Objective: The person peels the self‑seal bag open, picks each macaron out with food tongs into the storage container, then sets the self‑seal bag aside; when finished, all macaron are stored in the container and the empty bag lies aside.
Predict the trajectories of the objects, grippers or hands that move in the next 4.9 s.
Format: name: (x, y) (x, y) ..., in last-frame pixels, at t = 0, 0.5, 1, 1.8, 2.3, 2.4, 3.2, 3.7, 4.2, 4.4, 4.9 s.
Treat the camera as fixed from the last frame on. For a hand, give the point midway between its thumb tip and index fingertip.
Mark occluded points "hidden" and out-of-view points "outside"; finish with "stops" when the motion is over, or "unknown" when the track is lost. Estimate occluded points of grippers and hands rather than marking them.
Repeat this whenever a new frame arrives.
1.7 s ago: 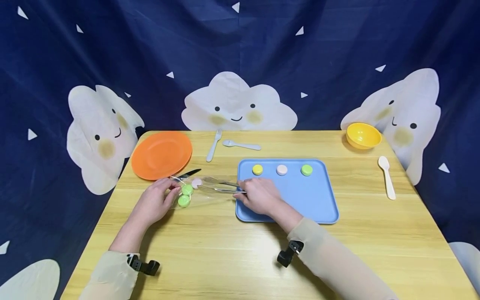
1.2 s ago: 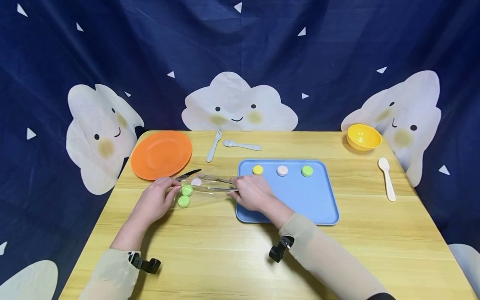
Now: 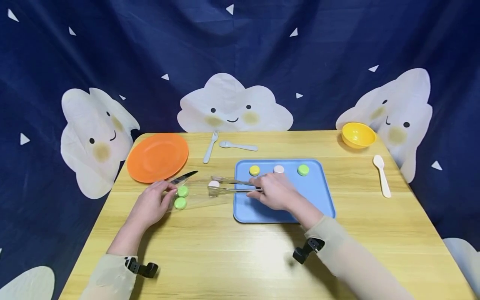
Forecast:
metal food tongs: (237, 187) (263, 186) (276, 191) (259, 190) (235, 189) (229, 189) (210, 190) (207, 191) (219, 193) (228, 193) (257, 188)
pink macaron: (214, 185) (240, 182) (253, 189) stops
green macaron: (182, 191) (182, 191) (182, 191) (182, 191) (182, 191) (182, 191) (182, 191) (183, 192) (194, 192) (203, 191) (231, 183)
right hand: (250, 195) (274, 192) (288, 200) (270, 196) (244, 196) (238, 196) (217, 197) (217, 198) (232, 200) (240, 200) (268, 193)

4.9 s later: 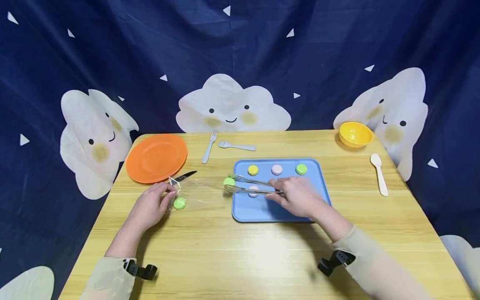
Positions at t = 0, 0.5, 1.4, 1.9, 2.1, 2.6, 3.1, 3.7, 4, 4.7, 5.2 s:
metal food tongs: (255, 187) (288, 185) (306, 194) (290, 189) (278, 193) (250, 197) (224, 195) (209, 196) (203, 199) (210, 199) (229, 195)
green macaron: (229, 182) (262, 178) (279, 190) stops
green macaron: (179, 203) (179, 203) (179, 203) (179, 203) (179, 203) (179, 203) (179, 203) (179, 203) (180, 202) (185, 201) (205, 196)
right hand: (266, 192) (302, 196) (318, 203) (302, 199) (291, 201) (261, 203) (236, 201) (220, 204) (216, 206) (223, 206) (244, 203)

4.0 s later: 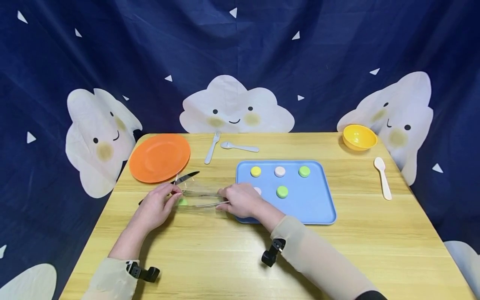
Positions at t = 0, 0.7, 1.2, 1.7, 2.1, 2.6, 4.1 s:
metal food tongs: (206, 199) (213, 200) (232, 196) (262, 193) (288, 189) (323, 192) (361, 186)
green macaron: (182, 203) (188, 201) (208, 196) (236, 189) (260, 184) (295, 181) (307, 190)
left hand: (178, 196) (179, 196) (178, 196) (177, 197) (178, 198) (179, 197) (187, 200)
right hand: (219, 207) (226, 207) (247, 205) (274, 200) (302, 200) (335, 202) (366, 202)

